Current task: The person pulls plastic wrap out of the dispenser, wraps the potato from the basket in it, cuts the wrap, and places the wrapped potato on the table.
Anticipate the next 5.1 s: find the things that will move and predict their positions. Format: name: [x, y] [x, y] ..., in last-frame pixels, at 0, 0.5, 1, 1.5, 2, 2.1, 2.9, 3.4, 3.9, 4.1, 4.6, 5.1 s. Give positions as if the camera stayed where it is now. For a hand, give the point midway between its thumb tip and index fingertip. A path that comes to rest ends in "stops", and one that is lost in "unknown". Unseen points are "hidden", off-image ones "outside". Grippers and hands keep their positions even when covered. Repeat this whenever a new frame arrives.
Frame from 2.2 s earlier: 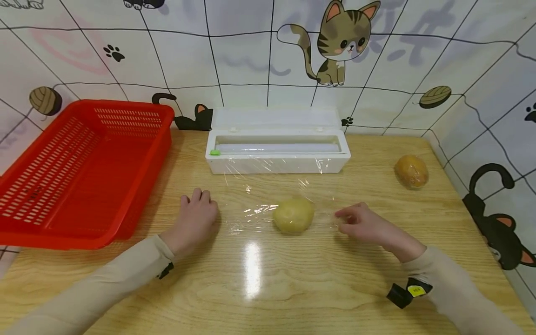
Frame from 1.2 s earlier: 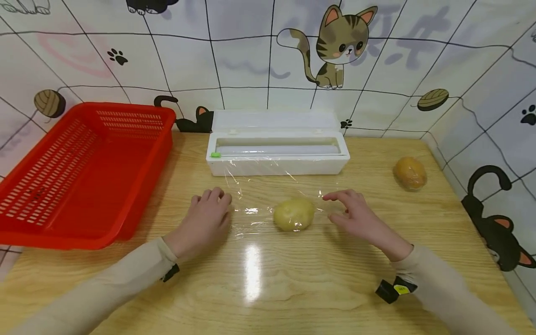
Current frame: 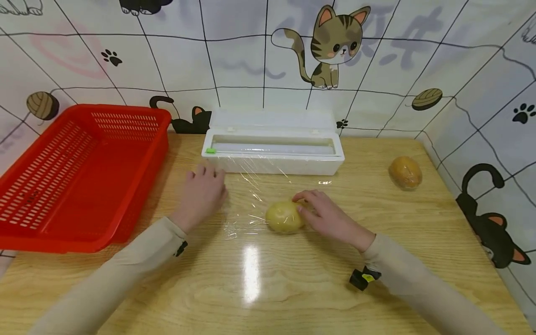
pale yellow potato: [286, 217] [285, 218] [285, 221] [284, 224] [284, 223] [284, 222] [283, 208] [281, 203] [279, 198] [279, 197] [277, 192] [274, 189]
clear plastic wrap sheet: [272, 199] [279, 197] [280, 198] [277, 197] [274, 195] [275, 193] [276, 186] [279, 182] [277, 182] [278, 182] [276, 180] [272, 178]
left hand: [227, 186] [251, 226] [261, 219] [280, 218] [275, 234] [275, 231] [275, 215] [272, 201] [275, 200] [275, 199] [273, 190] [272, 186]
right hand: [298, 205] [296, 206] [295, 210] [294, 217] [293, 215] [293, 210] [296, 211] [294, 201] [290, 198] [289, 196] [288, 190] [284, 191]

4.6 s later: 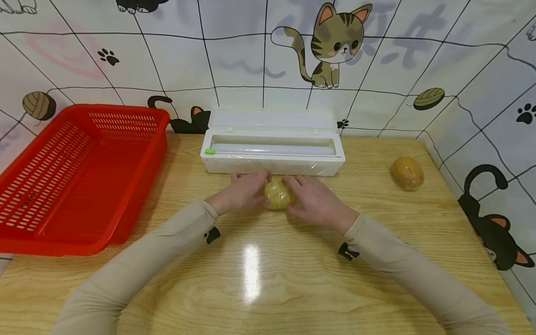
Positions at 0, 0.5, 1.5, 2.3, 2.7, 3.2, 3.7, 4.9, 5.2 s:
pale yellow potato: [277, 194] [274, 190] [274, 182] [271, 186] stops
left hand: [273, 191] [272, 187] [271, 182] [218, 149] stops
right hand: [288, 192] [284, 192] [286, 186] [262, 168] [217, 154] [212, 155] [219, 150] [314, 154] [332, 156]

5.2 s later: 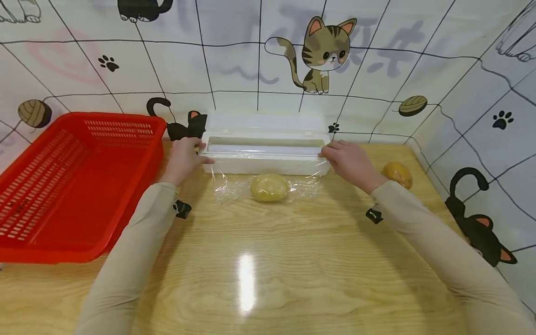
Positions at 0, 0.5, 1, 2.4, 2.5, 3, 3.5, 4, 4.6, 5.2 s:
left hand: [212, 154] [212, 154] [213, 154] [211, 154] [213, 155] [220, 167] [223, 170] [222, 165] [257, 165] [257, 170]
right hand: [325, 158] [334, 160] [328, 161] [318, 163] [318, 165] [317, 172] [315, 171] [311, 171] [310, 170] [303, 167]

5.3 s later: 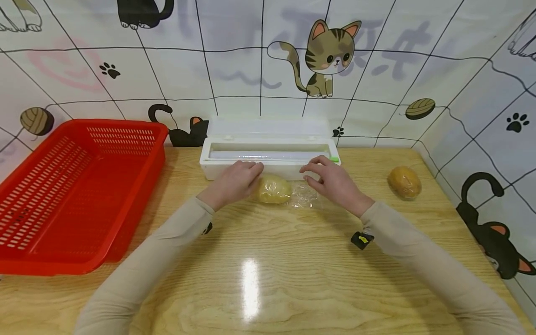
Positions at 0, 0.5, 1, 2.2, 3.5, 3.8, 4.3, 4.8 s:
left hand: [261, 178] [263, 187] [259, 186] [241, 189] [272, 189] [273, 188] [279, 193] [279, 195]
right hand: [307, 175] [300, 187] [296, 191] [309, 191] [283, 193] [293, 194] [301, 193] [298, 208]

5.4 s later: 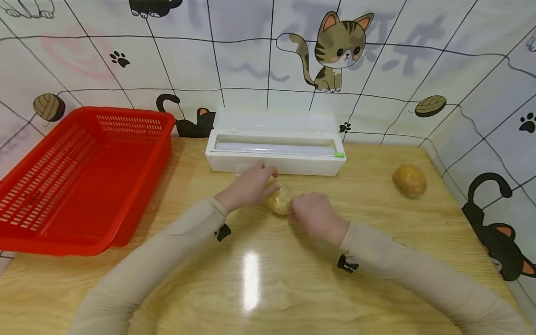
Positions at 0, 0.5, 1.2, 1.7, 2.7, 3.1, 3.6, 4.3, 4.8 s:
left hand: [281, 185] [286, 184] [287, 188] [285, 188] [284, 188] [285, 183] [287, 194] [286, 194] [269, 196]
right hand: [298, 217] [296, 221] [291, 219] [290, 213] [289, 197] [288, 193] [292, 187] [285, 182] [282, 204]

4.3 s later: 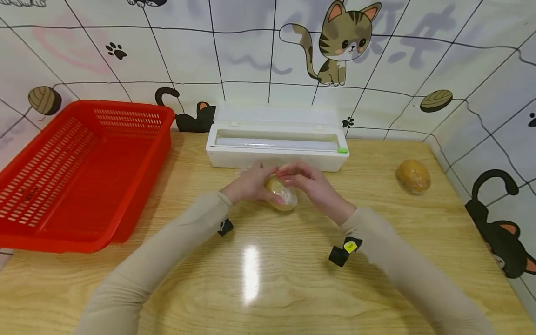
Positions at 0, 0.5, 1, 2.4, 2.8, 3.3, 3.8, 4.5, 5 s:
pale yellow potato: [281, 194] [273, 192] [268, 196] [271, 197] [274, 191] [268, 187] [266, 189] [267, 189] [272, 182]
clear plastic wrap sheet: [281, 194] [271, 192] [259, 198] [270, 197] [273, 190] [267, 187] [265, 188] [266, 188] [272, 181]
left hand: [288, 190] [271, 192] [247, 204] [263, 217] [271, 217] [270, 213] [272, 214] [280, 214] [285, 198]
right hand: [287, 178] [283, 200] [271, 196] [270, 186] [271, 183] [266, 182] [266, 183] [266, 182] [271, 182]

